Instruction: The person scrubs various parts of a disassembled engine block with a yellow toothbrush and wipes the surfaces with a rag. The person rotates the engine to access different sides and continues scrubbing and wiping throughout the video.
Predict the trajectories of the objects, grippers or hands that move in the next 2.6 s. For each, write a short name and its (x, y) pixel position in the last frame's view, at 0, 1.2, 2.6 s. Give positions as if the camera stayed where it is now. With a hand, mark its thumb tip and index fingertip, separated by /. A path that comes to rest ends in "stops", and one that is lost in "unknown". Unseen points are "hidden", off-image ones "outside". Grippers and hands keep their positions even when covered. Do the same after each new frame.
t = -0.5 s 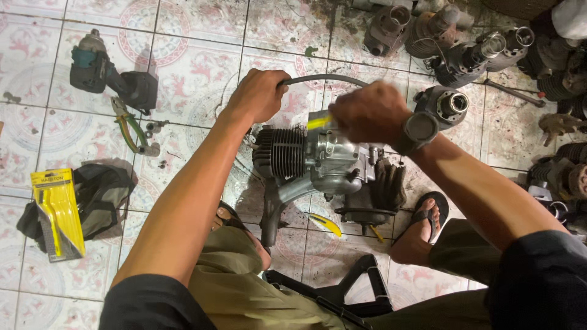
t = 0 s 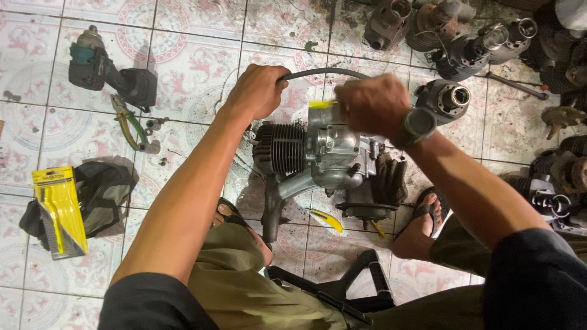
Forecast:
yellow toothbrush: (330, 104) (381, 136) (357, 175)
left hand: (283, 84)/(288, 84) (278, 132)/(280, 123) (279, 150)/(286, 140)
right hand: (351, 104)/(358, 107) (391, 138)/(394, 136) (364, 192)/(366, 184)

